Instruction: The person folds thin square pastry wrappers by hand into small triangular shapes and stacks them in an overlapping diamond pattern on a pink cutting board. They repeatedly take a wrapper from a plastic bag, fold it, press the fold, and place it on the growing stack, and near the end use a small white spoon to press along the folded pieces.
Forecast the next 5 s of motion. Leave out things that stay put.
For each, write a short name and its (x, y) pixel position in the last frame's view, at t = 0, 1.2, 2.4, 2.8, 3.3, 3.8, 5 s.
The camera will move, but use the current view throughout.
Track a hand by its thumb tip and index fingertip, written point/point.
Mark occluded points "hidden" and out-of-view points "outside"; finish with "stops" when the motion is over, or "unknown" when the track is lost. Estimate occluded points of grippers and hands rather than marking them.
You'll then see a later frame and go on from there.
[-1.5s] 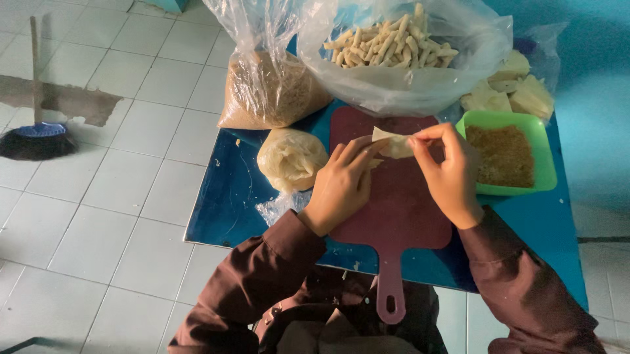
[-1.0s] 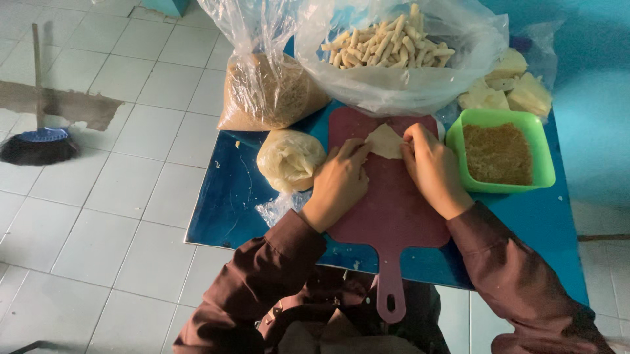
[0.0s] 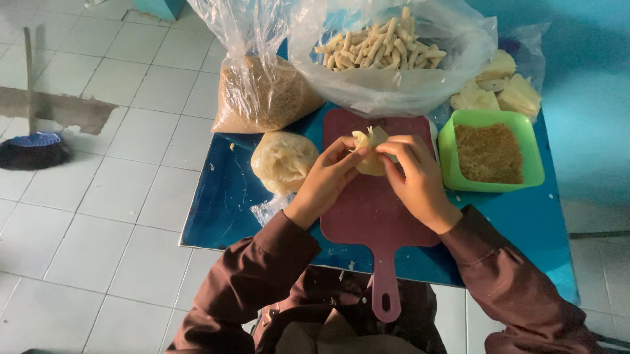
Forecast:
small stack of pastry wrappers: (364, 143) (364, 141) (346, 195) (342, 197) hidden hidden (384, 150)
left hand: (358, 149)/(363, 145) (363, 156)/(365, 143) (365, 160)/(376, 152) (364, 165)/(367, 141) (366, 153)/(362, 131) (365, 153)/(354, 131) (379, 152)/(386, 140)
right hand: (383, 159)/(382, 146) (378, 165)/(376, 155) (392, 154)/(387, 148) (390, 156)/(392, 144) (393, 155)/(395, 145) (393, 157)/(393, 148) (399, 145)/(403, 137)

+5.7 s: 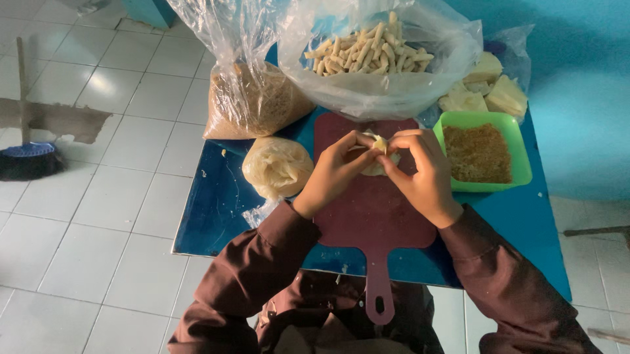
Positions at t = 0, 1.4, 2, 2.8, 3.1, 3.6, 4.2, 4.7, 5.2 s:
small stack of pastry wrappers: (376, 147) hidden hidden (374, 154) (372, 158) (346, 159) (341, 191) hidden hidden
thin pastry wrapper: hidden hidden hidden hidden hidden (383, 165) (373, 164) stops
left hand: (373, 153)/(375, 149) (358, 161)/(356, 152) (357, 162)/(347, 147) (368, 151)/(370, 142) (363, 140)/(373, 144) (339, 134)/(348, 125) (363, 166)/(356, 159) (353, 160)/(345, 152) (355, 164)/(348, 156)
right hand: (384, 156)/(395, 147) (386, 158)/(382, 145) (383, 160)/(383, 148) (388, 151)/(395, 136) (388, 154)/(386, 141) (399, 157)/(401, 152) (381, 163)/(383, 159) stops

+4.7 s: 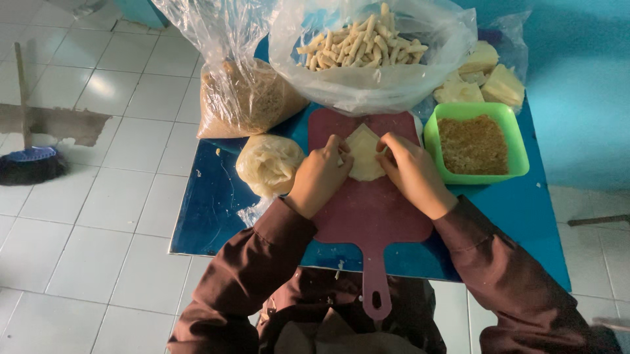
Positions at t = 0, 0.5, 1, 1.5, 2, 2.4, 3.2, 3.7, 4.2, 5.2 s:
small stack of pastry wrappers: hidden hidden hidden (363, 156) (373, 148) (373, 141) (374, 128) (353, 133) hidden hidden
thin pastry wrapper: hidden hidden hidden hidden hidden hidden hidden (396, 133) (411, 123) (373, 157)
left hand: (351, 156)/(342, 148) (353, 159)/(345, 152) (354, 161)/(346, 154) (357, 159)/(370, 130) (367, 146)/(365, 136) (362, 139)/(373, 133) (372, 146)/(375, 121) (340, 123)/(353, 123) (367, 131)/(385, 135) (365, 154)/(359, 144)
right hand: (379, 158)/(383, 148) (381, 160)/(382, 152) (381, 162)/(382, 155) (369, 165)/(367, 142) (383, 145)/(387, 133) (388, 147)/(386, 140) (392, 143)/(392, 139) (432, 113)/(422, 112) (444, 107)/(434, 103) (384, 165)/(390, 160)

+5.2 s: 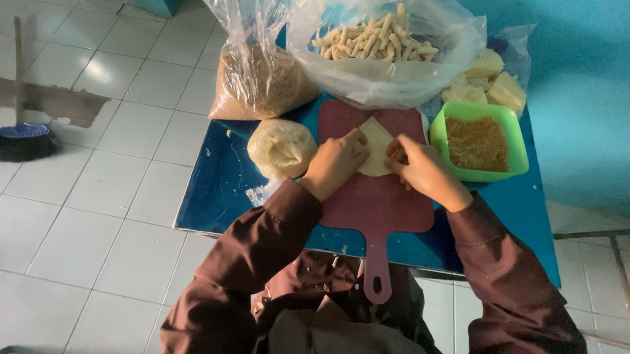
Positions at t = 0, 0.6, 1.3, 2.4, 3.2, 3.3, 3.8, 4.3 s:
small stack of pastry wrappers: hidden hidden (362, 133) (372, 147) hidden hidden hidden hidden
thin pastry wrapper: hidden hidden hidden (398, 151) (373, 167) stops
left hand: (368, 151)/(362, 141) (372, 157)/(358, 141) (364, 130)/(378, 120) (386, 157)/(391, 148) (364, 163)/(360, 160) (363, 162)/(360, 160) (361, 158)/(358, 153) (364, 166)/(358, 155)
right hand: (386, 163)/(392, 158) (389, 167)/(395, 156) (379, 162)/(386, 146) (404, 137)/(405, 127) (384, 174)/(385, 153) (383, 173)/(384, 152) (384, 166)/(386, 147) (384, 168)/(384, 151)

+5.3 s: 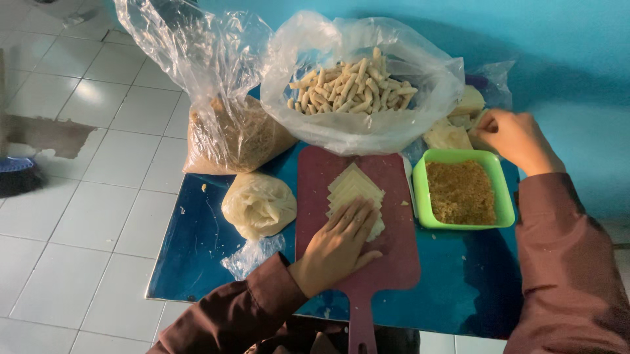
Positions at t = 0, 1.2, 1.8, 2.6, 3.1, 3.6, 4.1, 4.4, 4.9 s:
small stack of pastry wrappers: hidden hidden (481, 145) (515, 116) (391, 183) (361, 196) (361, 224) (339, 217) (327, 261)
thin pastry wrapper: hidden hidden hidden hidden hidden hidden (379, 226) (420, 226) (366, 224)
left hand: (380, 255)/(374, 211) (371, 271)/(367, 223) (373, 266)/(370, 220) (379, 258)/(378, 209) (374, 197)/(379, 164) (363, 210)/(363, 201) (353, 214)/(364, 208) (332, 201)/(352, 208) (359, 228)/(351, 216)
right hand: (472, 130)/(479, 123) (434, 137)/(428, 130) (475, 140)/(476, 133) (528, 87)/(527, 90) (392, 168)/(391, 166) (376, 189)/(370, 174) (384, 213)/(380, 208) (414, 209)/(408, 208) (374, 227)/(364, 205)

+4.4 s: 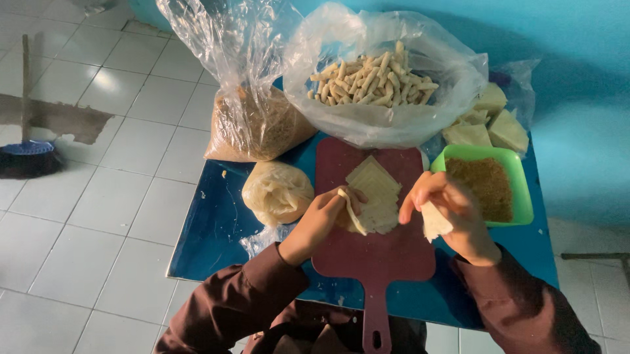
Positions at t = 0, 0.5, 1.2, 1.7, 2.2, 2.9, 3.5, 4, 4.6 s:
small stack of pastry wrappers: (351, 210) (339, 252) hidden hidden hidden (387, 213) (391, 211) (389, 208) (385, 207)
thin pastry wrapper: (434, 221) (378, 218) (375, 215) (375, 216) (376, 217) (380, 222) stops
left hand: (346, 195)/(365, 202) (371, 222)/(364, 210) (365, 215)/(355, 196) (365, 218)/(356, 199) (365, 220)/(355, 201) (370, 217)/(372, 195) (373, 226)/(385, 204) (375, 233)/(386, 199) (372, 229)/(383, 197)
right hand: (429, 205)/(423, 203) (386, 222)/(377, 199) (383, 227)/(383, 195) (382, 229)/(383, 203) (385, 230)/(384, 206) (389, 224)/(389, 207) (380, 245)/(385, 227) (392, 228)/(387, 221) (383, 233)/(386, 224)

